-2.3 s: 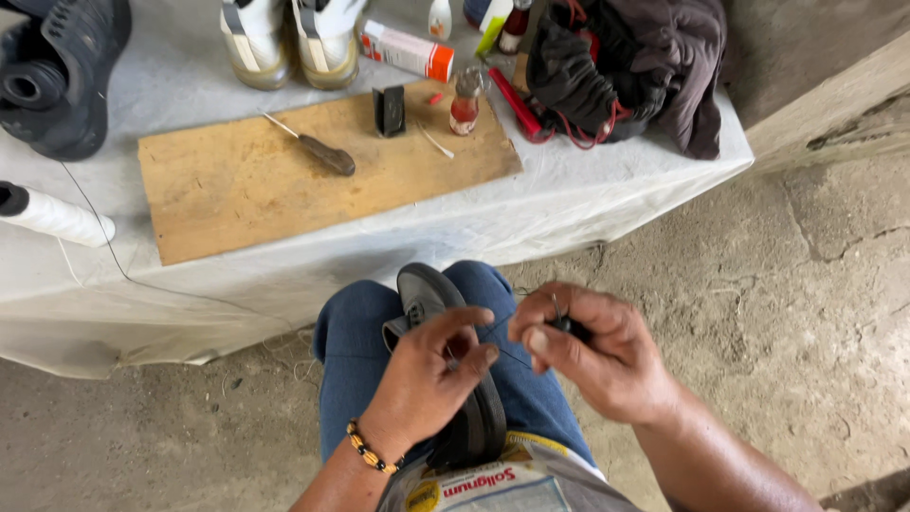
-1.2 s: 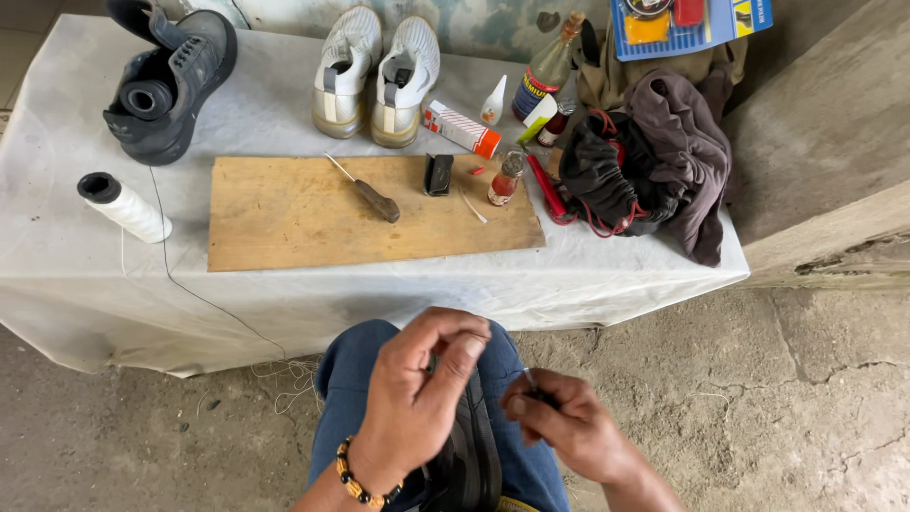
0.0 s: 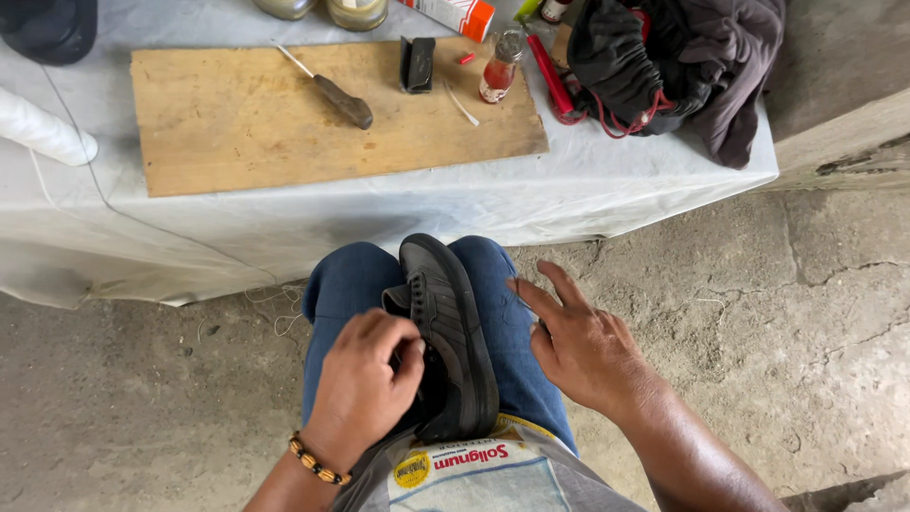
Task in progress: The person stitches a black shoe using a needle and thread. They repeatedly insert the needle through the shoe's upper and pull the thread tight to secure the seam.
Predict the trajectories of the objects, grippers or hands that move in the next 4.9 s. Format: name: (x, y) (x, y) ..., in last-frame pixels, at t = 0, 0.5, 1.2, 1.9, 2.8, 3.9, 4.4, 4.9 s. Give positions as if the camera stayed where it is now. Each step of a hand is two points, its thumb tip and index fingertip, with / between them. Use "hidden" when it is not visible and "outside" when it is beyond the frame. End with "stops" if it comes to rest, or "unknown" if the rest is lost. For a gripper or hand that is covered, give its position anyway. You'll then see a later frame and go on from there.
dark grey striped sneaker: (449, 336) (451, 342) (452, 331) (451, 332) (452, 333) (455, 336) (461, 330) (464, 322)
black-handled stitching awl: (566, 304) (524, 316) (493, 335) (489, 333) (490, 332) (567, 355) (569, 379) (509, 352)
black stitching thread: (509, 302) (505, 286) (503, 290) (503, 290) (503, 290) (500, 295) (527, 360) (501, 291)
left hand: (416, 344)/(414, 344) (422, 359)/(416, 358) (426, 370)/(421, 370) (400, 337)/(369, 357) (397, 333)/(363, 364) (467, 375)/(457, 385) (477, 370)/(477, 359) (465, 367)/(460, 371)
right hand: (540, 329)/(510, 284) (510, 328)/(489, 309) (453, 356)/(492, 341) (454, 357)/(488, 345) (457, 357)/(488, 347) (538, 369)/(528, 332) (573, 385)/(586, 389) (509, 363)/(487, 341)

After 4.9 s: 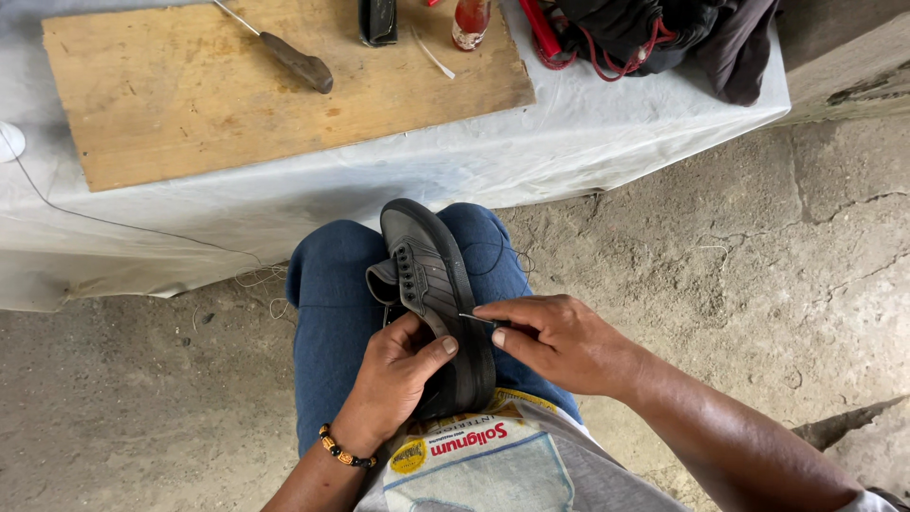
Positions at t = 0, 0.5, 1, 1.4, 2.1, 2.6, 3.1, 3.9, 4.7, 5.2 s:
black-handled stitching awl: (498, 324) (495, 324) (482, 320) (474, 319) (468, 318) (464, 317) (471, 315) (483, 311) (488, 309) (471, 317)
left hand: (454, 341)/(449, 346) (453, 342)/(447, 348) (455, 345)/(443, 356) (455, 345)/(446, 354) (453, 343)/(446, 352) (449, 342)/(442, 349) (444, 344)/(448, 343) (443, 341)/(446, 335) (406, 359)/(410, 359) (433, 337)/(452, 330)
right hand: (498, 336)/(475, 314) (502, 333)/(474, 317) (500, 329)/(478, 316) (494, 322)/(479, 323) (476, 318)/(476, 327) (472, 320)/(468, 325) (467, 322)/(467, 322) (482, 324)/(476, 317) (491, 321)/(488, 310) (474, 319)/(493, 316)

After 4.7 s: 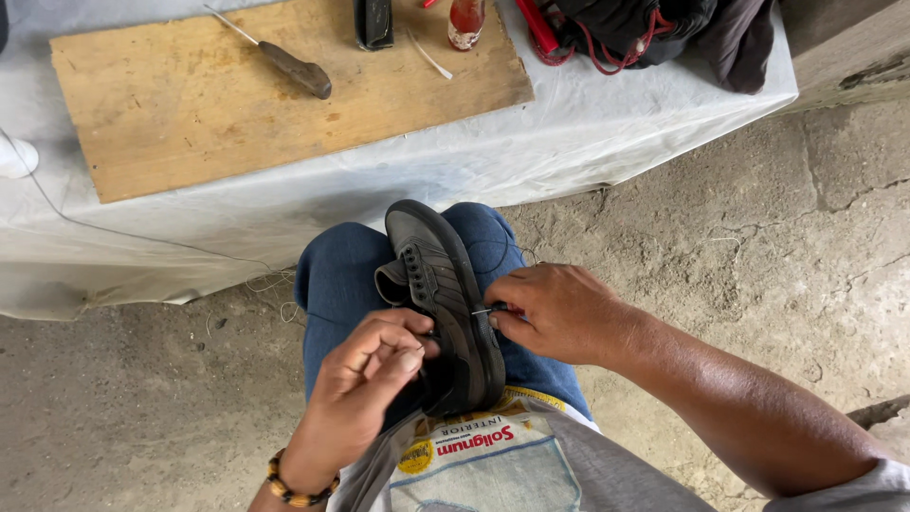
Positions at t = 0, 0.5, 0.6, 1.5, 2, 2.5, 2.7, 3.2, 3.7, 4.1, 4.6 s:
left hand: (413, 359)/(417, 358) (441, 336)/(459, 329) (449, 341)/(467, 323) (433, 334)/(432, 339) (386, 342)/(395, 330) (387, 341)/(391, 330) (441, 353)/(445, 326) (433, 346)/(443, 347) (433, 347)/(440, 351) (400, 341)/(404, 320) (452, 333)/(450, 294)
right hand: (499, 319)/(495, 308) (482, 317)/(501, 314) (485, 317)/(504, 314) (483, 313)/(480, 327) (502, 312)/(489, 321) (491, 320)/(482, 319) (482, 327)/(475, 319) (500, 314)/(487, 298) (501, 314)/(484, 298) (499, 312)/(483, 299) (506, 325)/(496, 321)

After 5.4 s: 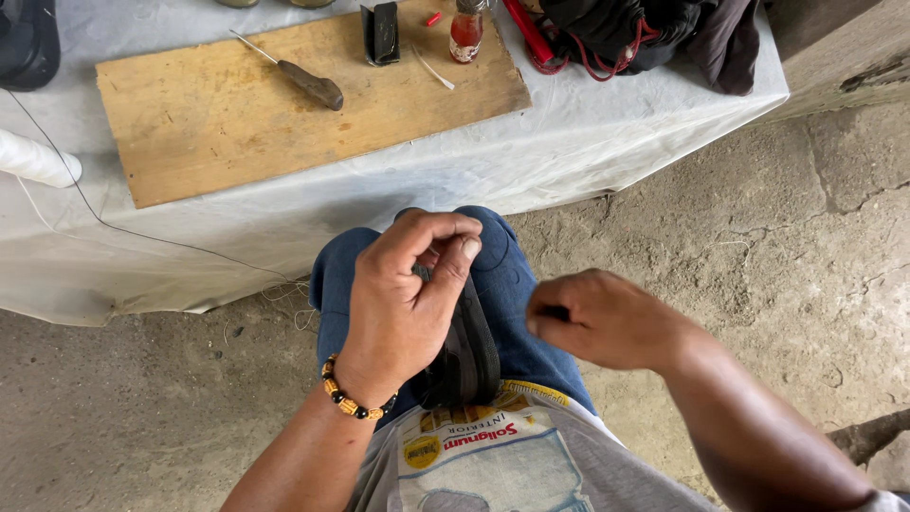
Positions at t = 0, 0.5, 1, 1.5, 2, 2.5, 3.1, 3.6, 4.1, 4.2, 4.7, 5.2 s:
dark grey striped sneaker: (466, 334) (466, 334) (466, 334) (466, 334) (461, 315) (448, 306) stops
black-handled stitching awl: (552, 311) (523, 265) (575, 236) (584, 237) (623, 200) (519, 276) (568, 242) (520, 296) (514, 310) (499, 313) (493, 311) (489, 310)
black stitching thread: (491, 263) (464, 264) (525, 214) (517, 250) (532, 221) (509, 203) (495, 249) (420, 328) (430, 333) (428, 337) (341, 337) (412, 322)
left hand: (469, 244)/(479, 235) (449, 247)/(455, 240) (493, 261)/(494, 259) (397, 268)/(396, 241) (482, 313)/(476, 280) (511, 227)/(511, 217) (404, 335)/(404, 332) (406, 342)/(396, 362) (421, 350)/(425, 343) (428, 350)/(427, 337) (420, 333)/(396, 324) (402, 319)/(375, 333)
right hand: (531, 328)/(533, 330) (488, 274)/(489, 280) (541, 236)/(530, 226) (553, 245)/(535, 213) (577, 209)/(565, 163) (489, 295)/(473, 264) (546, 235)/(543, 181) (497, 307)/(498, 314) (480, 326)/(482, 297) (460, 334)/(484, 300) (454, 330)/(490, 315) (456, 329)/(488, 317)

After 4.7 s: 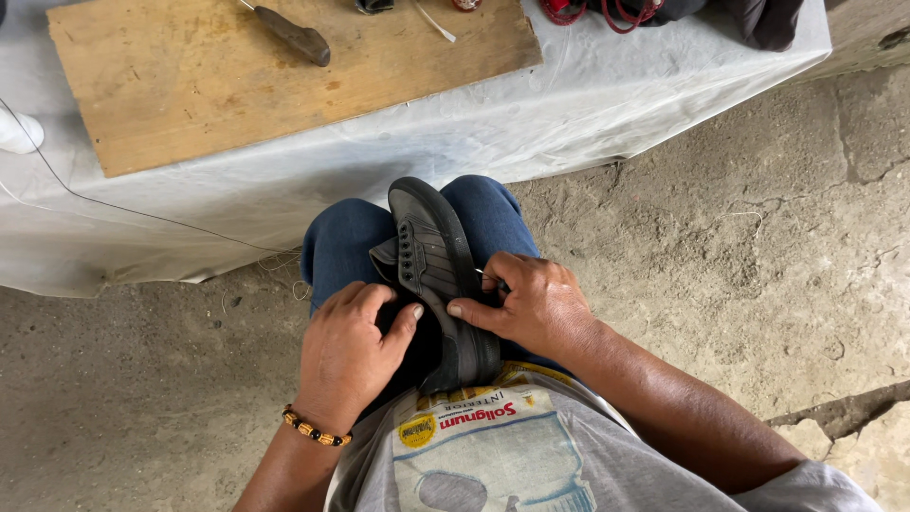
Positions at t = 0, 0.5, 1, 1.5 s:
black-handled stitching awl: (495, 286) (490, 285) (491, 284) (562, 246)
black stitching thread: (334, 311) (409, 297) (405, 298) (360, 312)
left hand: (418, 308)/(392, 298) (398, 294)/(370, 307) (390, 291)/(364, 310) (334, 296)/(313, 284)
right hand: (453, 306)/(491, 290) (456, 304)/(489, 292) (459, 302)/(489, 291) (530, 247)/(533, 238)

